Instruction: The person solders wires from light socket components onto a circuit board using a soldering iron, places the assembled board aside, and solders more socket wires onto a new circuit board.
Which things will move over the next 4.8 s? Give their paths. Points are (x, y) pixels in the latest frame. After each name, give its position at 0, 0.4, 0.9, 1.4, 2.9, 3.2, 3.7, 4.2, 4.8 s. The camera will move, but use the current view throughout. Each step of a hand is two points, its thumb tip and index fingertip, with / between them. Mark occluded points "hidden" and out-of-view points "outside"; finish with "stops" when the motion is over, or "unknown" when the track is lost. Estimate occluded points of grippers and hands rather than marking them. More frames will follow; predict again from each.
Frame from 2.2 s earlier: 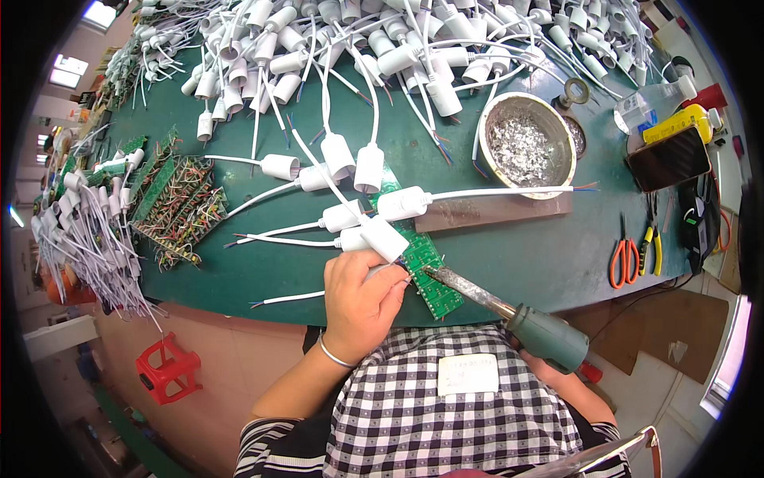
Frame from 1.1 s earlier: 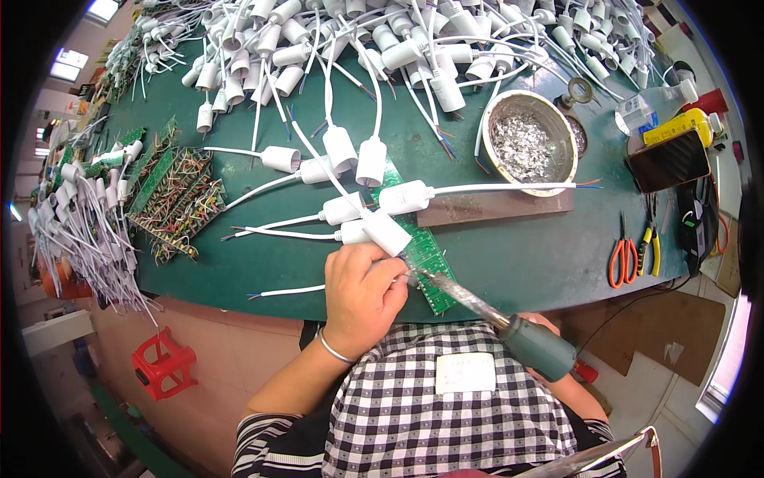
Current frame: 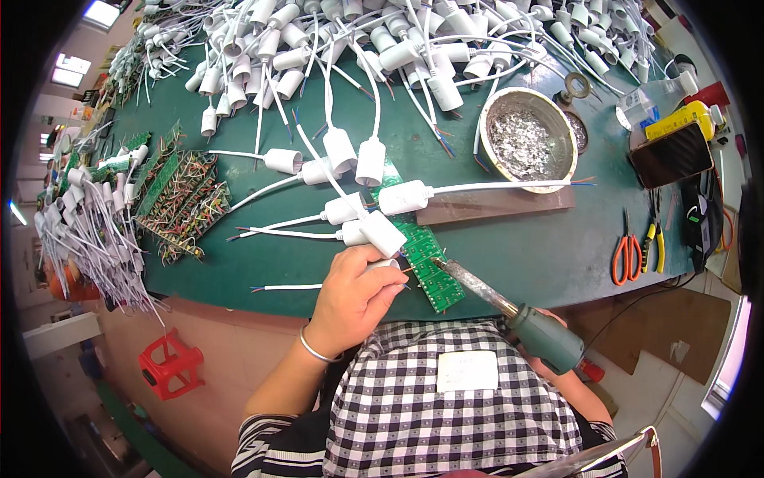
green soldering iron: (535, 331) (532, 331) (524, 334) (539, 333) (625, 315) (617, 313) (605, 295) (609, 295) (571, 341)
white light socket with cable: (380, 268) (387, 281) (391, 284) (392, 284) (423, 243) stops
white light socket with cable: (283, 161) (283, 161) (283, 161) (283, 161) (283, 161) (283, 161) (258, 190) (238, 217) (392, 304)
left hand: (393, 285)/(397, 275) (399, 281)/(399, 276) (399, 280)/(399, 277) (401, 281)/(399, 277) (325, 157)/(317, 137) (274, 98)/(258, 90) (239, 122)/(244, 100) (222, 217)/(243, 200) (405, 313)/(404, 297)
right hand: (512, 358)/(521, 311) (511, 358)/(522, 310) (509, 353)/(514, 315) (527, 334)/(514, 312) (595, 338)/(596, 290) (588, 337)/(587, 289) (577, 326)/(568, 280) (578, 324)/(572, 276) (548, 361)/(537, 326)

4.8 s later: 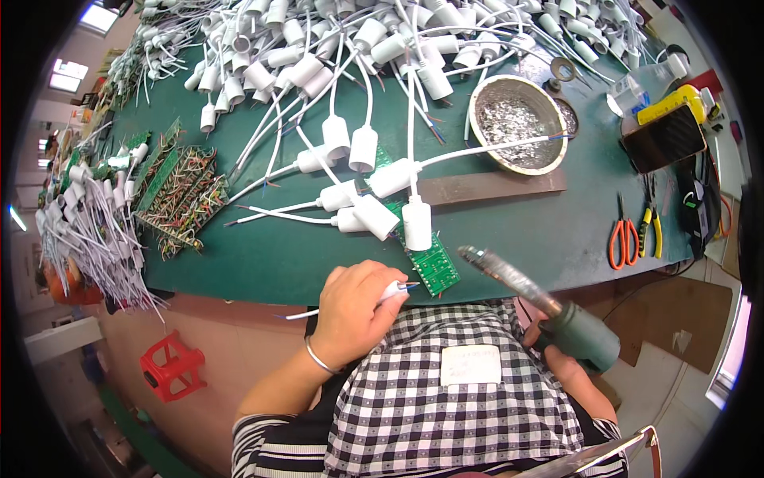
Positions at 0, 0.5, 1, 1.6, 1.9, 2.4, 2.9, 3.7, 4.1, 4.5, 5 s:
green soldering iron: (571, 326) (542, 332) (539, 328) (537, 327) (533, 326) (526, 329) (539, 327) (530, 328) (522, 334) (538, 332) (527, 329)
white light socket with cable: (389, 290) (390, 284) (392, 284) (391, 283) (392, 280) stops
left hand: (401, 298)/(401, 282) (403, 282)/(400, 283) stops
right hand: (548, 346)/(535, 312) (517, 351)/(519, 320) (513, 347)/(517, 313) (518, 345)/(517, 319) (514, 340)/(512, 323) (510, 346)/(518, 311) (523, 341)/(522, 304) (514, 356)/(525, 310) (502, 344)/(513, 314) (516, 342)/(527, 309) (514, 350)/(525, 310)

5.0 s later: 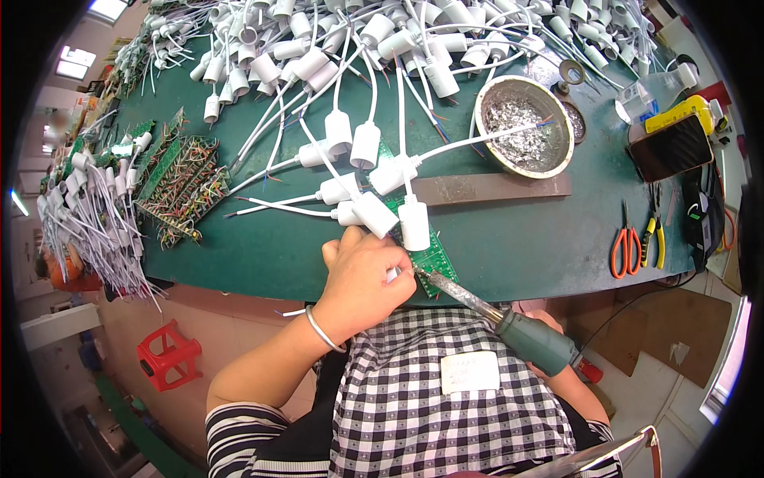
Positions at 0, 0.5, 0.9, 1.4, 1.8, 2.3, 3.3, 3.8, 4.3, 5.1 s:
green soldering iron: (525, 335) (649, 307) (652, 262) (640, 269) (656, 282) (658, 299) (537, 344) (529, 339) (544, 349) (535, 347)
white light socket with cable: (392, 274) (386, 271) (389, 272) (394, 274) (437, 254) stops
white light socket with cable: (310, 65) (310, 65) (310, 65) (310, 65) (310, 65) (300, 45) (397, 292) (399, 292) (399, 290) (399, 297)
left hand: (404, 280)/(401, 279) (403, 279)/(401, 278) (406, 276)/(400, 275) (386, 282)/(402, 265) (417, 229)/(432, 199) (314, 63)/(310, 32) (411, 288)/(405, 288) stops
right hand: (511, 354)/(524, 314) (608, 303)/(619, 259) (616, 282)/(635, 247) (608, 287)/(621, 253) (627, 293)/(636, 261) (630, 309)/(634, 268) (520, 365)/(530, 326) (514, 368)/(529, 323) (528, 348)/(533, 321) (523, 370)/(532, 327)

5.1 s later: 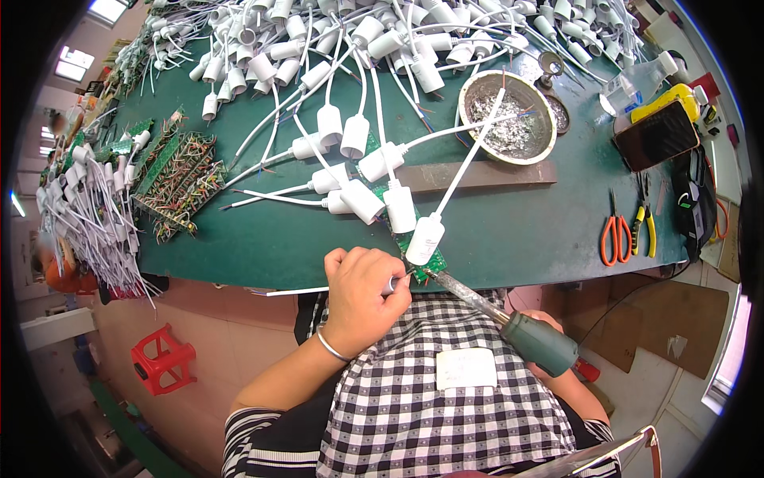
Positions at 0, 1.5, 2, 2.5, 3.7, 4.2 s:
green soldering iron: (528, 336) (589, 317) (594, 206) (566, 168) (626, 171) (609, 166)
green circuit board with white sockets: (398, 233) (398, 233) (398, 233) (395, 195) (172, 258) (99, 305)
white light socket with cable: (400, 208) (400, 208) (400, 208) (404, 182) hidden hidden
white light socket with cable: (425, 240) (425, 240) (425, 240) (436, 204) hidden hidden
white light socket with cable: (389, 286) (391, 286) (385, 284) (403, 270) (228, 334) (133, 339)
left hand: (399, 281)/(396, 278) (399, 280)/(398, 280) (395, 275)/(388, 250) (375, 208)/(365, 198) (226, 285)/(230, 170) (109, 313)/(104, 289)
right hand: (516, 360)/(523, 316) (565, 337)/(555, 289) (582, 241)/(566, 187) (551, 191)/(539, 152) (613, 195)/(603, 153) (599, 185)/(586, 144)

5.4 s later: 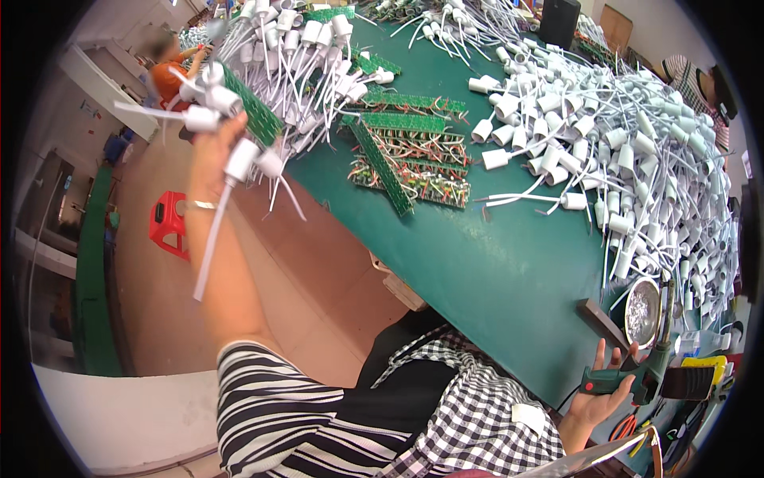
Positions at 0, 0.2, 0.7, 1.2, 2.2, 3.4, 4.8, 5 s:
green soldering iron: (648, 370) (648, 371) (661, 359) (657, 360) (648, 403) (638, 421) (646, 412) (646, 416)
green circuit board with white sockets: (248, 105) (227, 1) (287, 5) outside hidden hidden hidden hidden
white light socket with cable: (241, 160) (201, 35) hidden hidden hidden hidden hidden hidden
green circuit board with short wires: (412, 104) (412, 104) (412, 104) (412, 104) (492, 108) (515, 279) (547, 324) (547, 324)
brown metal bar: (604, 325) (604, 325) (604, 325) (604, 325) (604, 325) (604, 325) (617, 329) (603, 345)
left hand: (246, 111)/(246, 102) (219, 7)/(225, 8) (258, 24)/(246, 21) (390, 93)/(386, 65) (483, 140)/(489, 109) (502, 292)/(519, 274) (590, 316)/(597, 304) (580, 345)/(585, 333)
right hand: (633, 378)/(641, 350) (639, 371)/(646, 343) (644, 359)/(653, 333) (644, 367)/(652, 338) (635, 409)/(648, 384) (622, 426)/(638, 400) (631, 419)/(643, 393) (630, 422)/(643, 395)

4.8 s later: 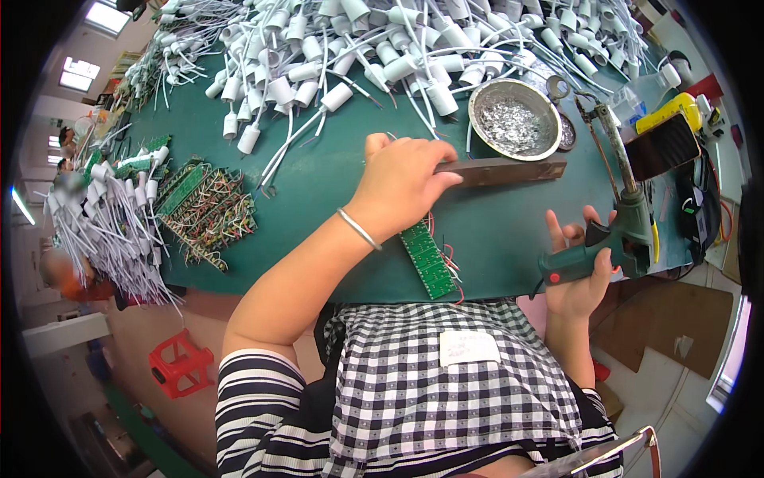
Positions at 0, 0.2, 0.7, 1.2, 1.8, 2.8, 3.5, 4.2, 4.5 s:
green soldering iron: (628, 229) (631, 236) (630, 222) (605, 170) (603, 155) (615, 130) (518, 228) (505, 221) (504, 222)
brown metal bar: (492, 172) (484, 206) (468, 216) stops
white light socket with cable: (248, 139) (248, 139) (247, 138) (133, 99) hidden hidden (352, 181) stops
left hand: (450, 183)/(447, 165) (463, 222)/(458, 205) (273, 137)/(255, 128) (121, 114)/(124, 104) unknown
right hand: (610, 254)/(607, 207) (610, 260)/(609, 210) (613, 243)/(610, 197) (586, 195)/(578, 157) (587, 178)/(566, 151) (606, 159)/(580, 139) (499, 255)/(495, 218) (491, 253)/(485, 222) (492, 254)/(487, 222)

